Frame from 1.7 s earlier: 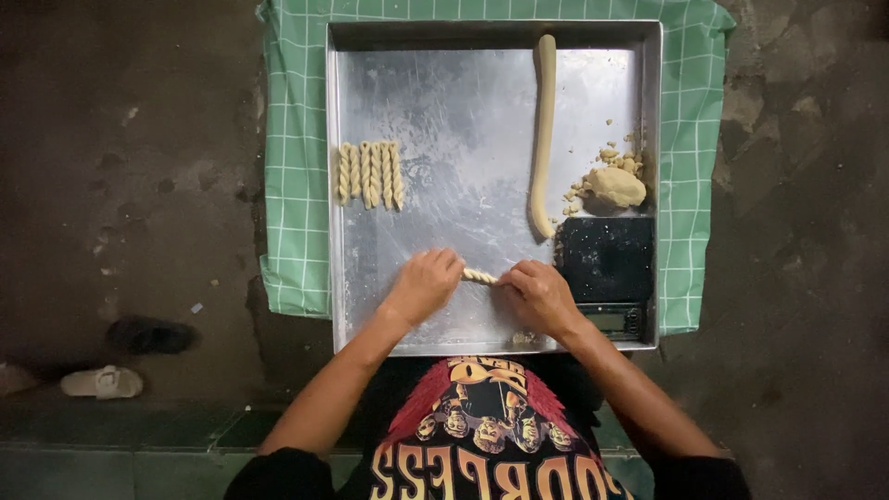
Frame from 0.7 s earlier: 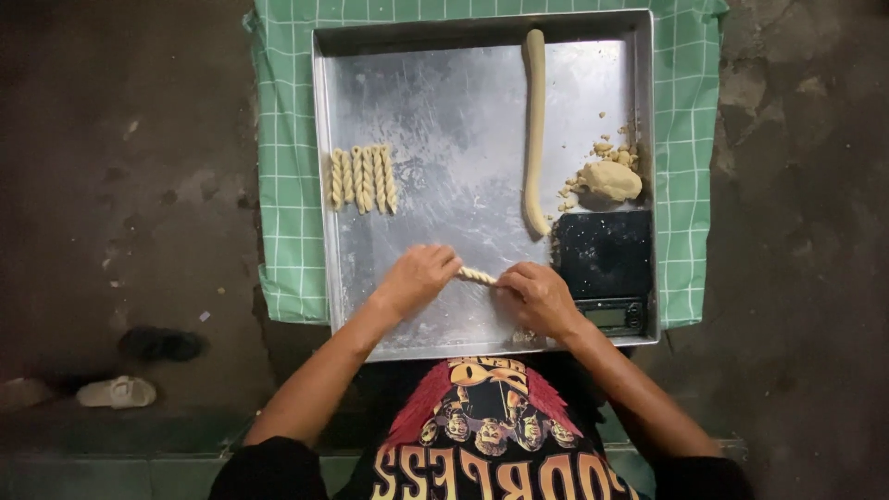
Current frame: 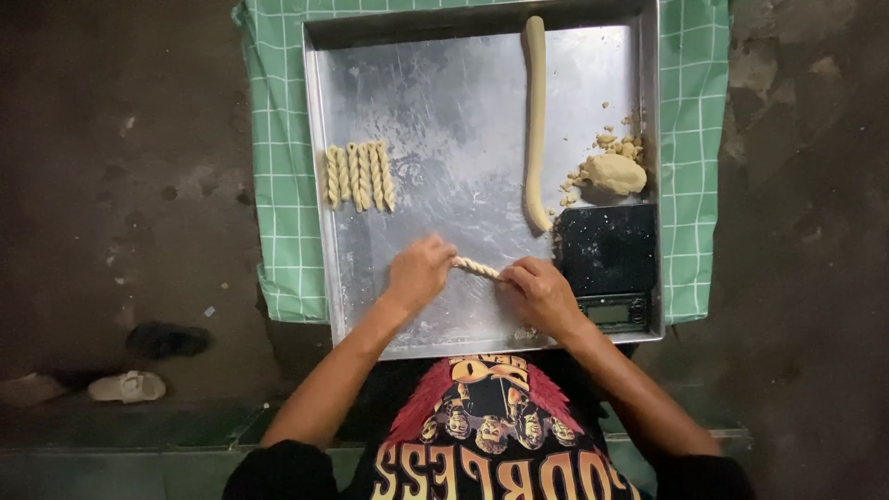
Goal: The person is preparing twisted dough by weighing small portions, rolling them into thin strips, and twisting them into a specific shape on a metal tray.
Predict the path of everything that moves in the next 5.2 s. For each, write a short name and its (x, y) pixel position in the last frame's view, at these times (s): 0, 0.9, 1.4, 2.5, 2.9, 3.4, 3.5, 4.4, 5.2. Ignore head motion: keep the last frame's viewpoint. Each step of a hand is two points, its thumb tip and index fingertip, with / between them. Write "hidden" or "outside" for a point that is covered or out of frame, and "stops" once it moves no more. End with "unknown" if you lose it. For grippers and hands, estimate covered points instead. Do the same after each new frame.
twisted dough stick: (476, 268) (479, 265) (481, 264) (384, 159) (381, 163) (377, 162) (378, 163) stops
left hand: (449, 261)/(450, 259) (453, 264)/(452, 264) (465, 271)/(463, 261) (394, 202)/(381, 195) (387, 196)/(381, 199) (380, 193)/(376, 197) (377, 193)/(376, 200) (395, 208)/(394, 216) (540, 195)/(544, 180)
right hand: (506, 284)/(504, 280) (508, 260)/(512, 258) (508, 259)/(508, 264) (392, 129)/(390, 124) (383, 135)/(390, 134) (387, 142)/(386, 132) (383, 140)/(383, 133) (469, 145)/(468, 133) (548, 201)/(560, 170)

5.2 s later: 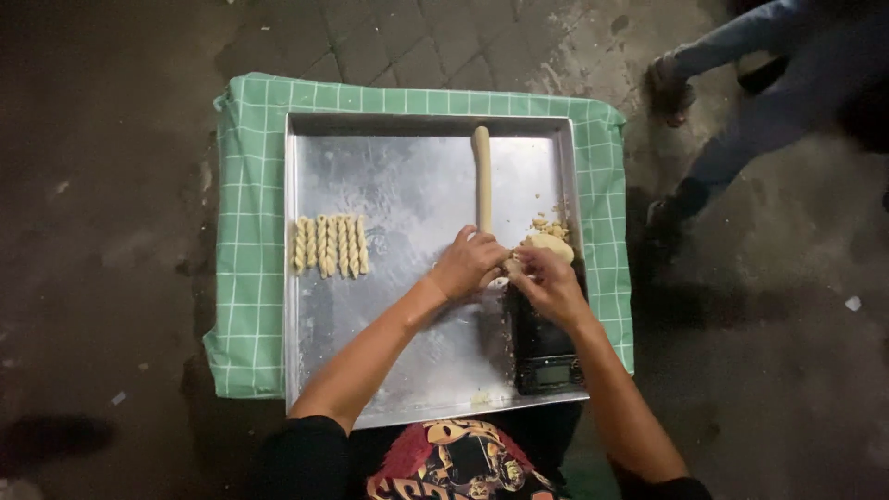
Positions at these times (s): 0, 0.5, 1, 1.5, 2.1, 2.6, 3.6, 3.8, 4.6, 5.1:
small dough portion: (511, 265) (521, 271) (532, 277) (542, 283) (547, 305) (456, 307) (449, 304) (441, 299) stops
left hand: (500, 271)/(503, 258) (515, 264)/(515, 250) (514, 262)/(514, 252) (507, 263)/(508, 254) (461, 306)/(463, 287) (460, 321)/(458, 299) (447, 298)/(447, 293) (443, 298)/(440, 290) (436, 290)/(434, 285) (440, 294)/(442, 285)
right hand: (509, 276)/(517, 250) (521, 262)/(519, 251) (518, 263)/(520, 251) (541, 285)/(537, 278) (552, 320)/(562, 303) (463, 319)/(461, 310) (445, 310)/(444, 301) (475, 292)/(484, 278) (477, 289)/(477, 290) (446, 302)/(447, 293)

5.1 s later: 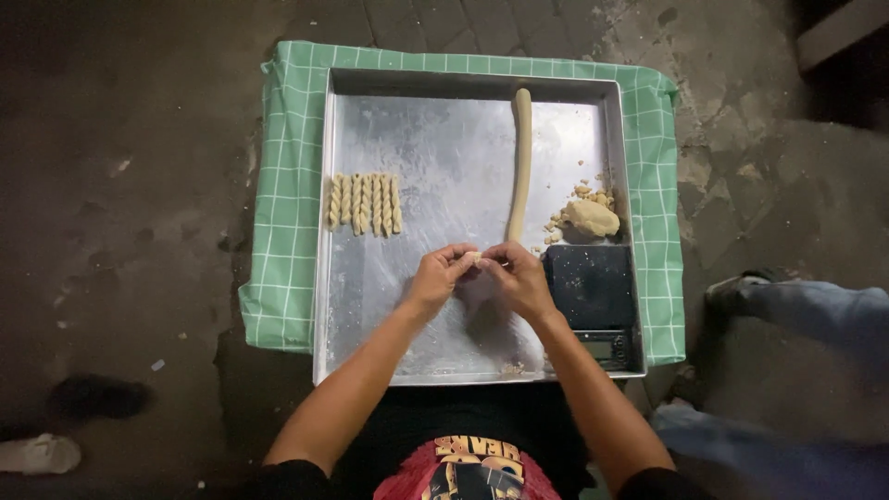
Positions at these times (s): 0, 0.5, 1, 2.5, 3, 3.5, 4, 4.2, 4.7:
small dough portion: (476, 258) (473, 258) (477, 263) (480, 264) (480, 263) (482, 264) (485, 266) (483, 269) (486, 284)
left hand: (476, 256)/(478, 250) (477, 259)/(473, 248) (480, 264)/(482, 257) (479, 257)/(478, 255) (481, 264)/(480, 255) (480, 263)/(486, 260) (480, 264)/(493, 270) (476, 263)/(494, 273) (486, 276)/(493, 288)
right hand: (481, 263)/(483, 255) (479, 263)/(480, 260) (480, 268)/(480, 261) (480, 274)/(482, 265) (486, 270)/(486, 267) (483, 266)/(482, 265) (485, 270)/(485, 264) (485, 272)/(483, 267) (480, 286)/(479, 274)

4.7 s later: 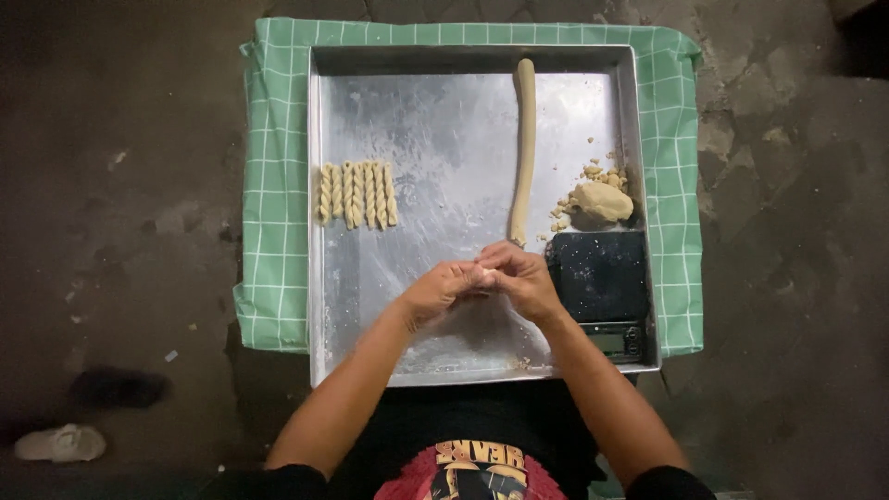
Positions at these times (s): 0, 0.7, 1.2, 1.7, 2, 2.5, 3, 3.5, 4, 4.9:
small dough portion: (486, 275) (482, 262) (478, 259) (482, 264) (477, 271) (477, 266) (482, 271) (479, 258) stops
left hand: (485, 267)/(494, 280) (480, 263)/(489, 245) (474, 245)/(490, 263) (476, 260)/(491, 271) (472, 256)/(486, 276) (476, 252)/(488, 263) (485, 267)/(492, 270) (476, 259)/(488, 254) (474, 261)/(493, 261) (479, 260)/(484, 247)

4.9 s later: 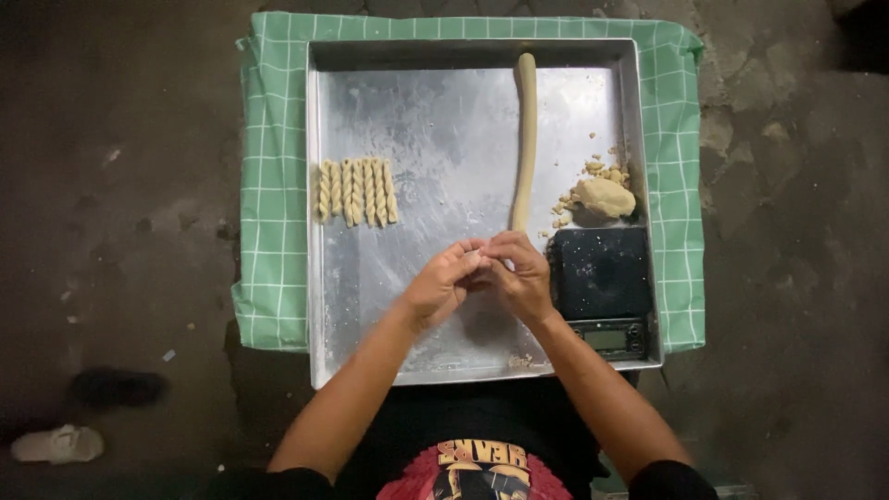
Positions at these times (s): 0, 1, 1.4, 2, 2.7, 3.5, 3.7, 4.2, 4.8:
small dough portion: (485, 256) (480, 260) (481, 279) (485, 263) (482, 255) (480, 260) (481, 270) (482, 262) (477, 253)
left hand: (481, 256)/(486, 243) (476, 251)/(493, 259) (485, 273)/(495, 254) (478, 259)/(489, 261) (477, 256)/(494, 249) (475, 256)/(483, 261) (484, 269)/(491, 265) (477, 254)/(493, 263) (473, 246)/(491, 256)
right hand: (481, 261)/(483, 251) (477, 269)/(477, 253) (475, 284)/(473, 263) (485, 266)/(486, 256) (483, 256)/(481, 253) (484, 264)/(482, 261) (481, 274)/(483, 261) stops

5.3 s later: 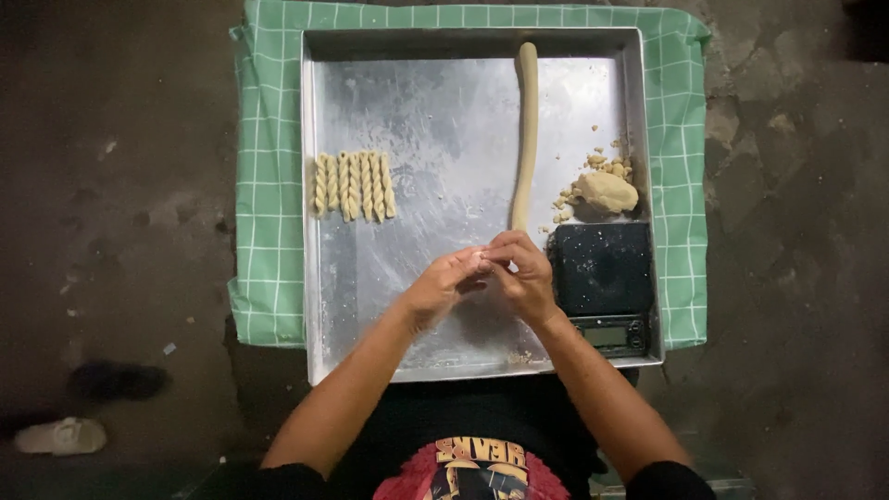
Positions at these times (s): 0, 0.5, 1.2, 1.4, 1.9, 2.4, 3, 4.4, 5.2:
left hand: (477, 255)/(498, 252) (478, 259)/(498, 257) (483, 255)/(489, 269) (478, 255)/(499, 257) (478, 249)/(498, 261) (481, 262)/(506, 267) (479, 260)/(490, 265) (482, 259)/(487, 249) (474, 244)/(473, 236)

